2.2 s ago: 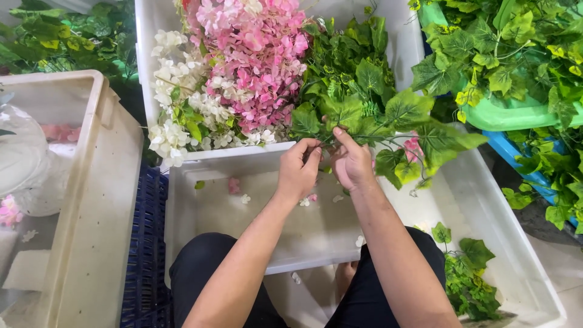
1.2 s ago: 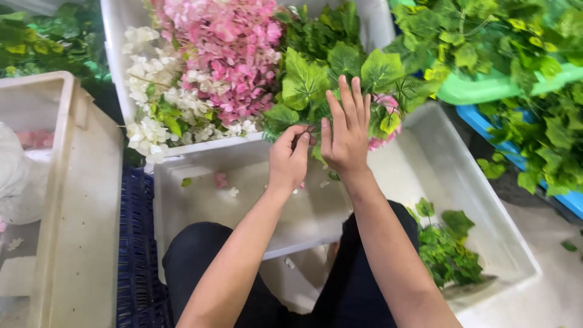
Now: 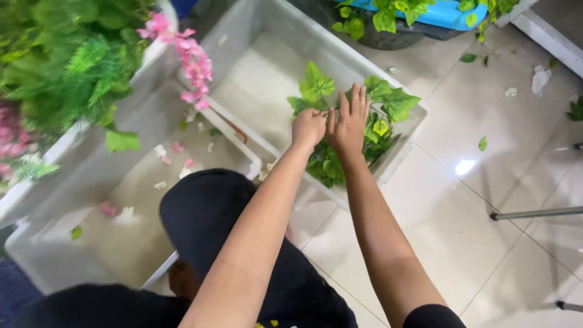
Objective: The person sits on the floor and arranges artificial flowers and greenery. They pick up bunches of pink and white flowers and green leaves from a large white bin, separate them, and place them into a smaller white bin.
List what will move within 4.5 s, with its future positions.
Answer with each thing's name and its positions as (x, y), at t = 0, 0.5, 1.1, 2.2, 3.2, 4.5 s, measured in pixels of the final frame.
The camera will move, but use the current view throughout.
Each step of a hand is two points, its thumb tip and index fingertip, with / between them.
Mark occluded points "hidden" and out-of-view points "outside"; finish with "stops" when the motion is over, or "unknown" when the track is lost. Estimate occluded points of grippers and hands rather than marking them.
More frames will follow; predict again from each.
light green ivy sprig: (351, 100) (342, 123) (335, 127) (336, 139) stops
green fern sprig: (89, 68) (89, 68) (89, 68) (89, 68) (108, 54) (25, 128)
left hand: (322, 117)/(326, 118) (324, 133)/(327, 134) (323, 145)/(320, 135) (83, 154)/(47, 127) (16, 157)/(7, 143) outside
right hand: (332, 107)/(339, 93) (336, 127)/(348, 118) (332, 139)/(350, 130) (92, 140)/(86, 110) (69, 110)/(43, 86) outside

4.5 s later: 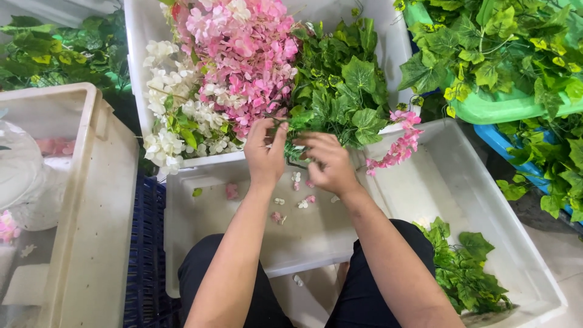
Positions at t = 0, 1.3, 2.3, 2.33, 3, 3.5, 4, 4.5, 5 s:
green fern sprig: (302, 130) (285, 118) (293, 117) (295, 116) (320, 121) (324, 126) (407, 162) (530, 224) (505, 249)
left hand: (284, 124)/(281, 121) (252, 117)/(253, 120) (259, 119)/(254, 127) (260, 119)/(255, 127) (280, 125)/(278, 125) (277, 123)/(274, 117) (362, 162)/(360, 162) (480, 226)/(472, 222) (477, 259)/(471, 259)
right hand: (313, 160)/(302, 163) (298, 147)/(302, 129) (312, 138)/(308, 145) (315, 136)/(310, 142) (331, 124)/(332, 126) (372, 125)/(368, 118) (469, 169)/(470, 162) outside/(573, 242) (553, 267)/(542, 268)

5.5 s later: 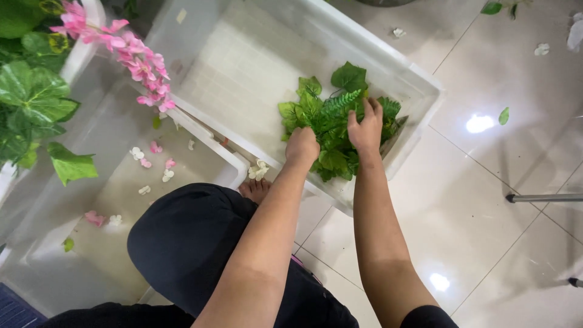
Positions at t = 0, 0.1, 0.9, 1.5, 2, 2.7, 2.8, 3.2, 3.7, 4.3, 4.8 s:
green fern sprig: (339, 108) (337, 112) (331, 122) stops
dark green broad-leaf ivy sprig: (32, 96) (32, 96) (32, 96) (32, 96) (32, 96) outside outside outside outside outside outside
left hand: (312, 142)/(309, 138) (311, 145)/(309, 141) (300, 127)/(289, 119) (62, 201)/(34, 187) outside outside outside outside outside outside outside
right hand: (353, 110)/(365, 99) (342, 119)/(357, 106) (328, 123)/(345, 102) (94, 180)/(81, 138) outside outside/(28, 133) outside/(23, 132) outside outside outside outside

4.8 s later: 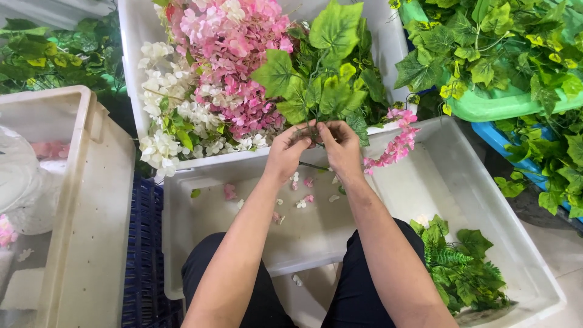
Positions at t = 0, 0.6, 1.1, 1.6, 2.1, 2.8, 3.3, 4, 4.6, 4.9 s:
dark green broad-leaf ivy sprig: (317, 75) (324, 81) (319, 81) (325, 79) (326, 78) (328, 78) (325, 77) (418, 125) (557, 221) (540, 257)
left hand: (311, 137)/(315, 122) (307, 134)/(308, 120) (304, 134)/(305, 118) (307, 138)/(309, 120) (310, 138)/(313, 120) (312, 139)/(318, 122) (304, 135)/(310, 118) (355, 175)/(370, 147) (482, 241)/(520, 226) (519, 263)/(534, 258)
right hand: (318, 125)/(320, 127) (317, 150)/(329, 135) (345, 129)/(322, 122) (329, 122)/(320, 125) (335, 122)/(328, 125) (338, 122)/(330, 129) (336, 127)/(347, 104) (378, 158)/(378, 127) (511, 228)/(537, 206) (525, 256)/(547, 241)

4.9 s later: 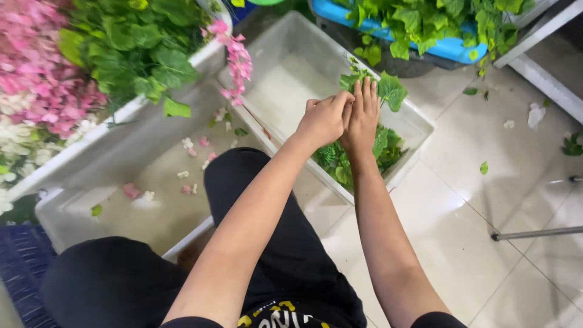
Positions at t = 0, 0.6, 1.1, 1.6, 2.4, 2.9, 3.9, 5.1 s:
dark green broad-leaf ivy sprig: (372, 98) (373, 126) (367, 137) (368, 135) (360, 145) stops
ivy sprig with small yellow-edged leaves: hidden hidden hidden hidden (120, 45) (120, 45) (77, 46) (101, 36)
left hand: (342, 112)/(353, 100) (352, 132)/(358, 125) (344, 140)/(347, 132) (341, 127)/(339, 121) (174, 91)/(167, 69) (93, 106)/(78, 86) (44, 94)/(39, 85) (58, 104)/(60, 94)
right hand: (348, 103)/(356, 80) (357, 128)/(366, 113) (345, 144)/(357, 134) (349, 133)/(362, 123) (185, 91)/(184, 54) (116, 87)/(114, 73) (81, 102)/(70, 101) (97, 63)/(85, 74)

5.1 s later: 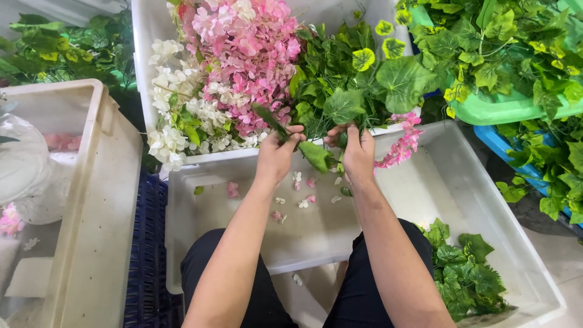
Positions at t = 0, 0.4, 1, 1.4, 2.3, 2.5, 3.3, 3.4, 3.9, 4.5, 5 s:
ivy sprig with small yellow-edged leaves: (351, 100) (355, 93) (335, 80) (326, 77) (314, 75) (316, 75) (349, 79) (363, 82) (380, 83) (389, 84) (379, 79)
left hand: (297, 136)/(302, 128) (307, 143)/(308, 133) (303, 139)/(303, 128) (307, 137)/(305, 129) (299, 133)/(294, 128) (300, 132)/(298, 126) (312, 139)/(310, 132) (315, 140)/(314, 134) (318, 143)/(318, 139) (321, 146)/(320, 139) (319, 142)/(316, 136)
right hand: (352, 125)/(337, 128) (349, 125)/(340, 123) (319, 138)/(316, 133) (310, 151)/(318, 124) (323, 135)/(321, 131) (320, 140)/(321, 130) (325, 143)/(323, 127) (324, 144)/(323, 124) (325, 145)/(335, 128) (325, 145)/(332, 118) (317, 149)/(327, 125)

